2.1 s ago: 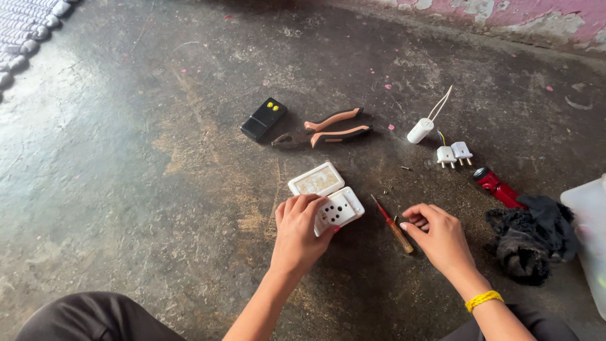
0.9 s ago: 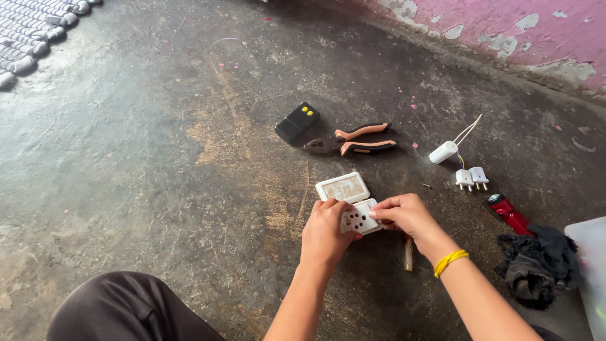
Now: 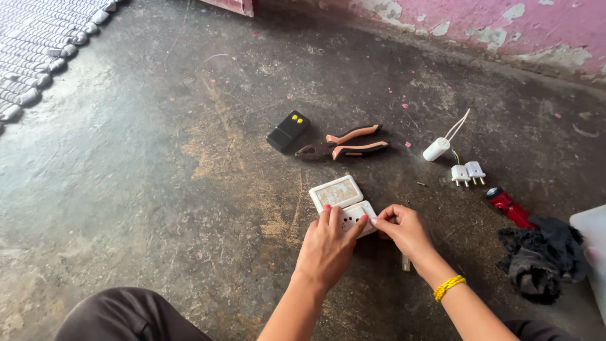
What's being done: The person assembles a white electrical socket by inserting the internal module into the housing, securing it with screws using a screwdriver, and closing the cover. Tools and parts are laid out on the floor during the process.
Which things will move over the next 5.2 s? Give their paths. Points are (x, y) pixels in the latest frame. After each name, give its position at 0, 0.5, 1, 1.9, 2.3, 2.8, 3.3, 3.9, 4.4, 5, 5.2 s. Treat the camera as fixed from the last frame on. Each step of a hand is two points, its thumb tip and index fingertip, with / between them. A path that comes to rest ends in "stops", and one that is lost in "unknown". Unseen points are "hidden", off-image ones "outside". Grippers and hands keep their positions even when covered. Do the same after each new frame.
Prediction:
white hinged socket box with socket module: (347, 207) (352, 199) (355, 213) (357, 236) (347, 222) (340, 225) (336, 223) (337, 219) stops
tiny metal nut: (408, 200) (408, 200) (408, 200) (408, 207) (355, 202) (334, 202) hidden hidden hidden hidden hidden
left hand: (353, 245)/(365, 213) (356, 229)/(368, 201) (330, 196)/(339, 187) (341, 212)/(333, 216) (348, 231)/(321, 190) (338, 236)/(315, 193) (337, 231)/(314, 190) stops
right hand: (374, 219)/(378, 223) (440, 210)/(440, 209) (425, 215)/(424, 211) (411, 206)/(414, 206) (359, 204)/(361, 198) (340, 201)/(341, 199) (336, 202)/(337, 198) (350, 199)/(336, 193) (356, 201)/(350, 202) (353, 199)/(341, 192) (355, 200)/(349, 201)

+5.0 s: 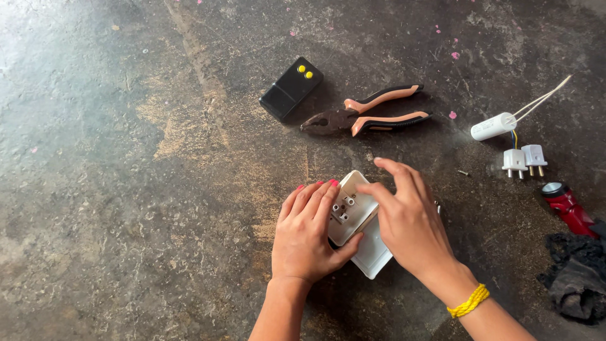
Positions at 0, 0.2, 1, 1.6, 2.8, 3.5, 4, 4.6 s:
right hand: (381, 199)/(365, 188) (382, 199)/(374, 199) (377, 200)/(360, 186) (377, 198)/(371, 189) (371, 197)/(373, 192) (363, 214)/(366, 194) (368, 201)/(367, 185) (365, 196)/(365, 182)

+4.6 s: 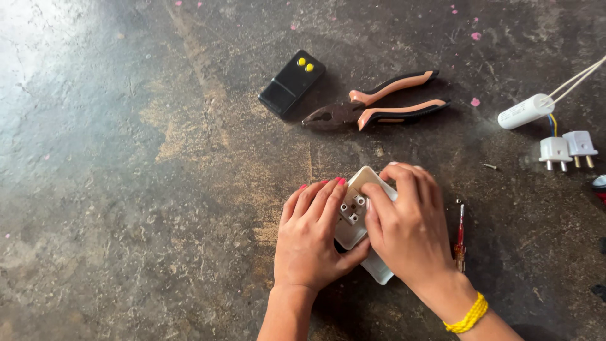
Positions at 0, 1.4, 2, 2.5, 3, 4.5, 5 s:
white hinged socket box with socket module: (362, 220) (416, 205) (400, 192) (392, 198) (401, 221) (401, 226) (407, 224)
small metal screw: (490, 167) (493, 169) (481, 190) (449, 196) hidden (427, 223) hidden
left hand: (367, 236)/(341, 180) (376, 248)/(383, 208) (372, 231)/(372, 215) (379, 219)/(378, 208) (399, 218)/(394, 209) (401, 212)/(387, 207) (403, 215)/(394, 206)
right hand: (367, 200)/(367, 185) (499, 172)/(499, 168) (487, 192)/(488, 188) (456, 206)/(447, 200) (442, 205)/(426, 197) (432, 227)/(437, 224) (430, 222)/(430, 226)

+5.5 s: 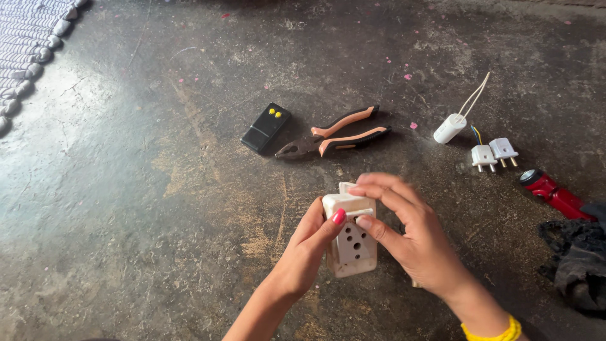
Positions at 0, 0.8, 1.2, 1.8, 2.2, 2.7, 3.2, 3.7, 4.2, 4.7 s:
white hinged socket box with socket module: (350, 232) (358, 236) (352, 233) (320, 191) (323, 213) (328, 209) (326, 207) (320, 211) stops
left hand: (338, 214)/(348, 211) (348, 212)/(344, 207) (344, 217)/(341, 209) (330, 240)/(343, 223) (332, 259)/(313, 220) (343, 250)/(289, 203) (341, 247)/(287, 203) (337, 247)/(283, 203) stops
right hand: (359, 222)/(354, 191) (377, 215)/(359, 201) (366, 226)/(358, 198) (399, 194)/(387, 184) (393, 199)/(387, 187) (365, 208)/(368, 201) (367, 217)/(365, 184) (359, 226)/(372, 226) (348, 237)/(345, 228) (351, 254)/(336, 237)

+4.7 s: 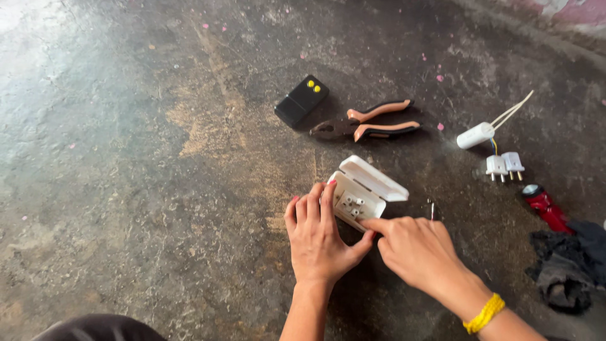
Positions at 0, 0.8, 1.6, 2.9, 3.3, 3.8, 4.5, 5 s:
tiny metal nut: (429, 201) (429, 200) (371, 213) hidden hidden hidden hidden hidden
right hand: (383, 238)/(364, 221) (435, 205)/(436, 201) (378, 220)/(380, 214) (381, 208)/(372, 201) (377, 215)/(373, 216) (379, 216)/(368, 205) (382, 216)/(377, 205) (379, 210)/(374, 205)

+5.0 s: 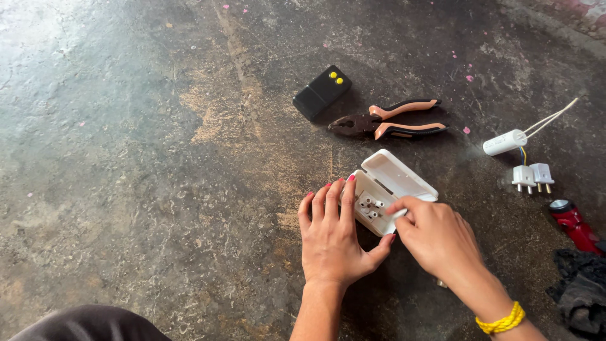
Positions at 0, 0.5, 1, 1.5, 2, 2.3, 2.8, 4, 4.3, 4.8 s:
white hinged socket box with socket module: (385, 193) (387, 192) (387, 192) (387, 192) (387, 193) (384, 191) (392, 206) (378, 202) (380, 201) (374, 203)
red tester screwdriver: (456, 218) (456, 218) (456, 218) (456, 218) (456, 218) (460, 228) (466, 243) (391, 208) (384, 208) (370, 205)
left hand: (392, 237)/(347, 176) (390, 237)/(348, 175) (392, 236)/(349, 174) (390, 238)/(348, 175) (389, 236)/(348, 174) (391, 234)/(346, 174) (397, 252)/(344, 186) (374, 251)/(340, 176) stops
right hand: (398, 217)/(393, 211) (392, 234)/(388, 228) (402, 231)/(395, 221) (397, 237)/(390, 226) (391, 237)/(390, 228) (406, 229)/(396, 216) (462, 265)/(473, 252) (407, 213)/(405, 201) (402, 212)/(402, 202) (381, 206)/(396, 195)

